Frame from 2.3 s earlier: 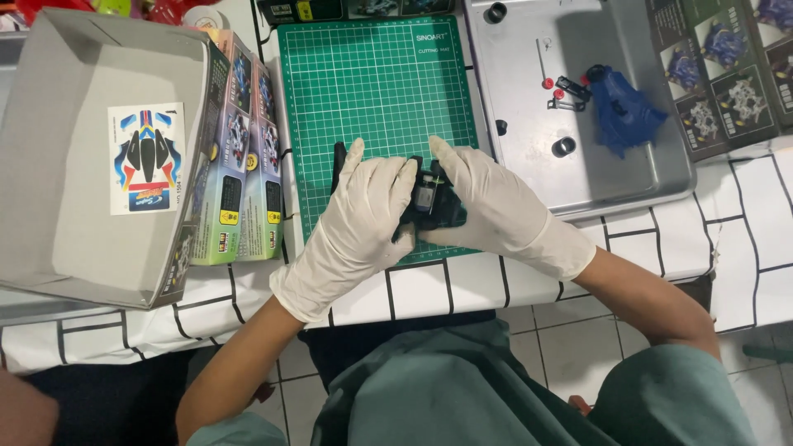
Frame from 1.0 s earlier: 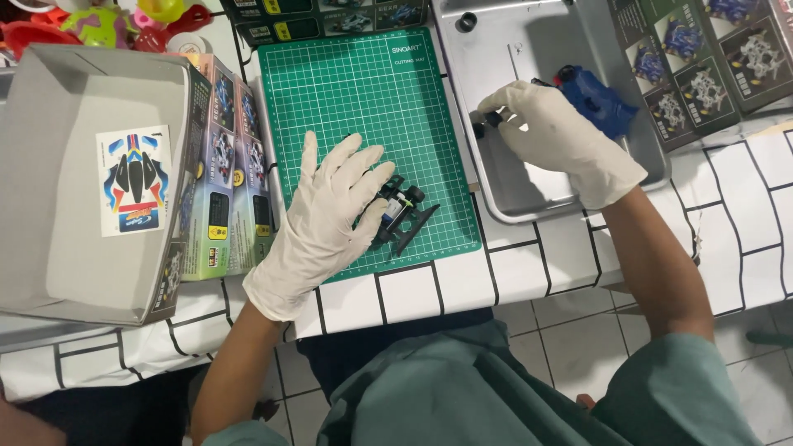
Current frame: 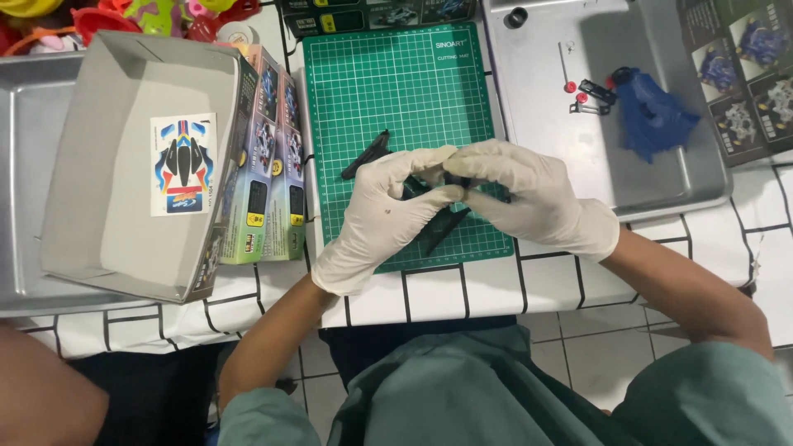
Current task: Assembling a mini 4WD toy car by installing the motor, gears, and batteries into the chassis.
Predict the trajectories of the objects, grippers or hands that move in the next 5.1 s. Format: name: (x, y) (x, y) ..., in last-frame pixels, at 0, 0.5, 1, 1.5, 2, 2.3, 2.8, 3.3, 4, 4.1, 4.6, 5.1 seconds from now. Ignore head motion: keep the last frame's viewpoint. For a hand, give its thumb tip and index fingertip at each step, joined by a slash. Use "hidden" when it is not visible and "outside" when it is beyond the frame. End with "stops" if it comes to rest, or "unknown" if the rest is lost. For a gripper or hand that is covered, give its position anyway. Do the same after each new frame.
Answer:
black rubber tire: (456, 178) (456, 175) (456, 173) (460, 186) (474, 170) (465, 178) hidden hidden (456, 182) (458, 189) (462, 189) (455, 186)
left hand: (468, 189)/(454, 148) (459, 195)/(448, 156) (456, 181)/(445, 153) (467, 202)/(455, 176) (471, 197)/(456, 151) (476, 199)/(464, 157) (476, 213)/(456, 150) (474, 211)/(456, 140) (466, 203)/(445, 139) (471, 210)/(451, 142) (468, 206)/(464, 136) (458, 201)/(465, 173)
right hand: (450, 186)/(450, 161) (464, 192)/(459, 163) (462, 188)/(461, 160) (462, 204)/(467, 183) (465, 187)/(473, 150) (462, 184)/(466, 158) (453, 192)/(445, 172) (455, 200)/(449, 193) (458, 204)/(453, 171) (457, 207)/(452, 178) (452, 198)/(457, 173) (457, 198)/(459, 184)

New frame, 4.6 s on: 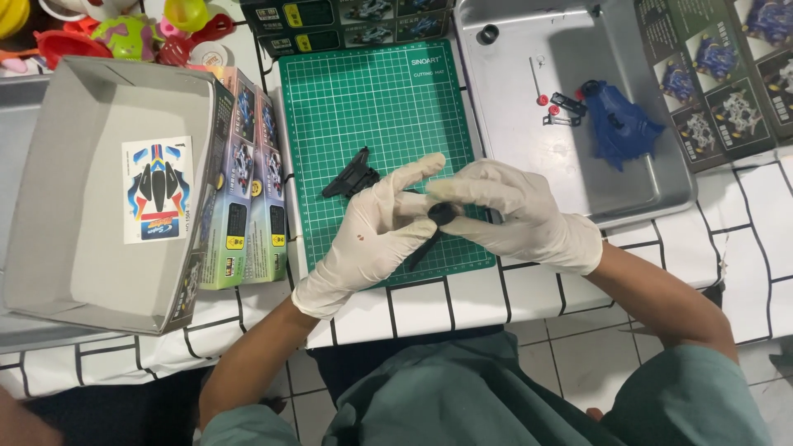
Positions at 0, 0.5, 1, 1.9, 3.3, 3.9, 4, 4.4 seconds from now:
black rubber tire: (441, 213) (437, 212) (436, 209) (537, 139) (531, 128) stops
small black wheel hub: (591, 88) (591, 88) (591, 88) hidden (576, 80) (498, 18) (495, 20) hidden
left hand: (450, 224)/(442, 155) (439, 221)/(445, 192) (443, 213)/(434, 159) (432, 209)/(430, 163) (412, 209)/(417, 164) stops
right hand: (434, 216)/(437, 192) (438, 216)/(439, 203) (436, 219)/(438, 192) (553, 127)/(545, 114) (584, 88)/(562, 86) (512, 27)/(496, 10) (504, 22)/(491, 13) (497, 32)/(490, 29)

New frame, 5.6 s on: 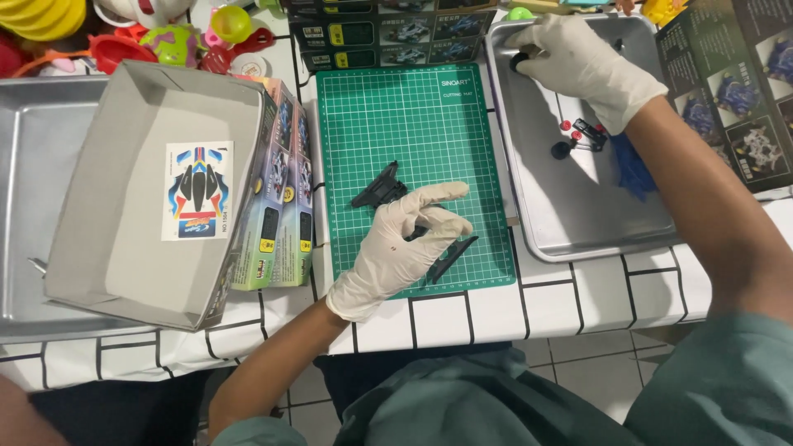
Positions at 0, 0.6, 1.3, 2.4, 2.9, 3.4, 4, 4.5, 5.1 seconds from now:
black rubber tire: (519, 61) (451, 206) hidden (411, 174) (403, 171) (408, 175) (407, 177) (414, 179) (421, 180)
thin metal axle: (559, 108) (559, 108) (559, 108) (559, 108) (559, 108) (543, 99) (613, 35) (577, 88) (432, 190)
left hand: (461, 228)/(465, 189) (464, 215)/(461, 190) (474, 234)/(472, 206) (422, 186)/(410, 157) (410, 183)/(403, 151) (411, 188)/(405, 156) (406, 180)/(408, 156) (414, 184)/(393, 144) (423, 186)/(414, 156)
right hand: (520, 60)/(511, 42) (446, 208)/(440, 190) (462, 226)/(453, 214) (585, 106)/(584, 117) (592, 97)/(599, 107) (581, 104)/(578, 116) (639, 58)/(609, 60) (587, 75)/(576, 79) (451, 192)/(438, 186)

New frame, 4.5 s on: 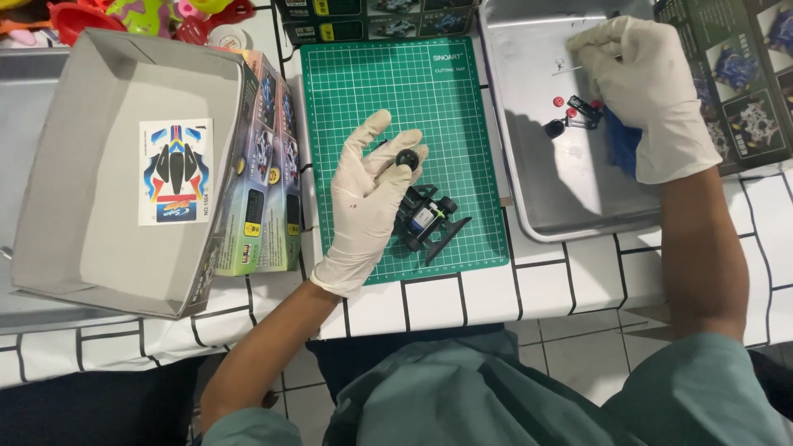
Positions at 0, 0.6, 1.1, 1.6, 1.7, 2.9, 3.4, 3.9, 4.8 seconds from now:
black toy car chassis: (413, 211) (413, 211) (413, 211) (413, 211) (413, 211) (413, 211) (413, 211) (413, 211) (440, 196)
black rubber tire: (406, 160) (415, 166) (389, 169) (403, 177) (405, 177) (608, 90) (631, 200) stops
thin metal axle: (575, 62) (425, 170) (418, 169) (422, 175) (424, 175) hidden (603, 176) stops
blue plastic car body shell: (623, 140) (623, 140) (623, 140) (623, 140) (623, 140) (623, 140) (648, 134) (623, 150) (623, 150)
left hand: (406, 164)/(383, 122) (416, 166)/(405, 135) (416, 170)/(404, 145) (415, 181)/(412, 156) (413, 181)/(415, 157) (360, 175)/(355, 160) (352, 171)/(353, 155) (348, 172)/(352, 168) (419, 181)/(411, 133)
right hand: (585, 48)/(573, 54) (445, 173)/(431, 166) (450, 181)/(433, 165) (461, 174)/(427, 162) (454, 174)/(428, 166) (579, 98)/(574, 83) (655, 97)/(624, 99) (610, 111)/(589, 107) (619, 24)/(629, 33)

